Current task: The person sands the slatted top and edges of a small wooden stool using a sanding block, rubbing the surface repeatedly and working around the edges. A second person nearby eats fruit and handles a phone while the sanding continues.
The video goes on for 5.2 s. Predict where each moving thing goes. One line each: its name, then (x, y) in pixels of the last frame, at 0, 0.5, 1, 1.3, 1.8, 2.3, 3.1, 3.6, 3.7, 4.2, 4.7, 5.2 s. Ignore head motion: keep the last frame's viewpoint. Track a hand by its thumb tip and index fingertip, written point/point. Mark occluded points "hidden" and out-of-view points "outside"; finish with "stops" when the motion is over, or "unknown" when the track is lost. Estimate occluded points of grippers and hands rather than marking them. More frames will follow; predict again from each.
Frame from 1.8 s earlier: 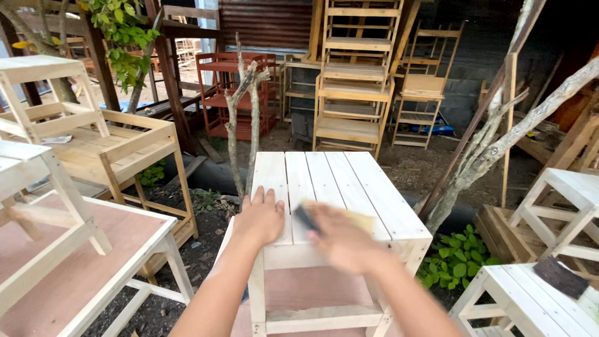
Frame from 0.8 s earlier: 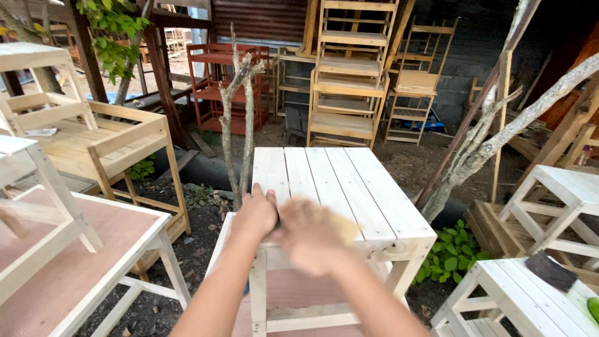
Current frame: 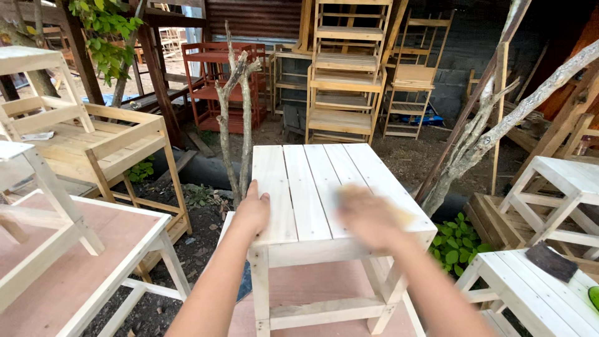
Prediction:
small whitewashed slatted wooden stool: (328, 213) (330, 214) (328, 214) (335, 204) (335, 198) (338, 194) (358, 217) (355, 215) (356, 216) (359, 214) (354, 217) (349, 216)
tan and dark sandpaper block: (374, 208) (303, 222) (391, 221) (402, 194) (384, 214) (376, 224) (413, 209) (403, 213) (395, 195) (402, 203) (404, 218) (414, 234)
left hand: (267, 192)/(252, 177) (260, 181)/(253, 184) (265, 179)/(279, 189) (285, 195)/(271, 197) (280, 193)/(235, 190) (267, 163)/(249, 168) (342, 193)/(332, 177) (349, 197)/(338, 180) (348, 197)/(338, 180) (321, 187)/(307, 172) (301, 188)/(280, 176) (302, 195)/(284, 180)
right hand: (337, 211)/(341, 193) (269, 239)/(275, 211) (356, 225)/(384, 213) (386, 193)/(407, 178) (344, 217)/(347, 196) (335, 239)/(350, 210) (363, 199)/(366, 184) (361, 211)/(369, 189) (354, 193)/(362, 177) (359, 202)/(362, 183) (363, 225)/(363, 200) (371, 245)/(368, 217)

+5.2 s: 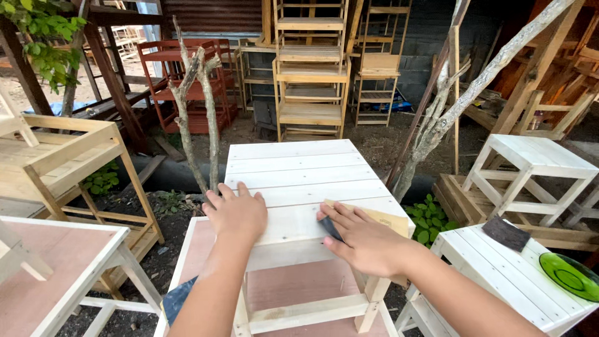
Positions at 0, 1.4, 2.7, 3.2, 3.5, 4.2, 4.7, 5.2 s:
tan and dark sandpaper block: (367, 223) (356, 211) (357, 207) (369, 222) (338, 177) (337, 178) (337, 187) (360, 214)
left hand: (257, 194)/(238, 180) (292, 196)/(277, 178) stops
right hand: (325, 239)/(324, 210) (316, 222)/(319, 198) (316, 216)/(318, 192) (333, 240)/(329, 212) (298, 182)/(302, 163) (297, 184)/(302, 166) (299, 194)/(299, 173) (324, 229)/(319, 203)

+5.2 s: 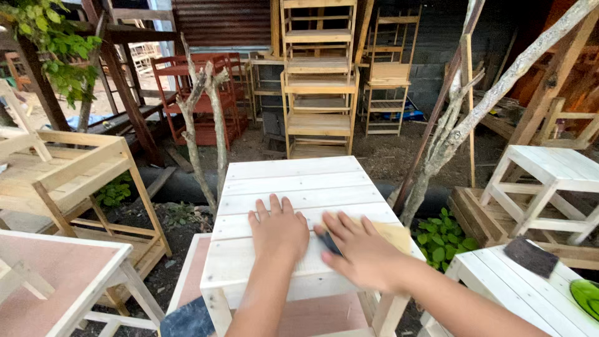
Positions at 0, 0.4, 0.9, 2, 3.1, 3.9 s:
tan and dark sandpaper block: (367, 238) (366, 227) (370, 197) (366, 207) (376, 218) (373, 230)
left hand: (297, 214)/(282, 197) (295, 214)/(283, 198) (293, 213)/(284, 198) (312, 217)/(291, 199) stops
right hand: (327, 256)/(323, 225) (325, 240)/(325, 213) (328, 201)/(335, 181) (354, 217)/(367, 192) (367, 226)/(374, 198) (364, 240)/(370, 212)

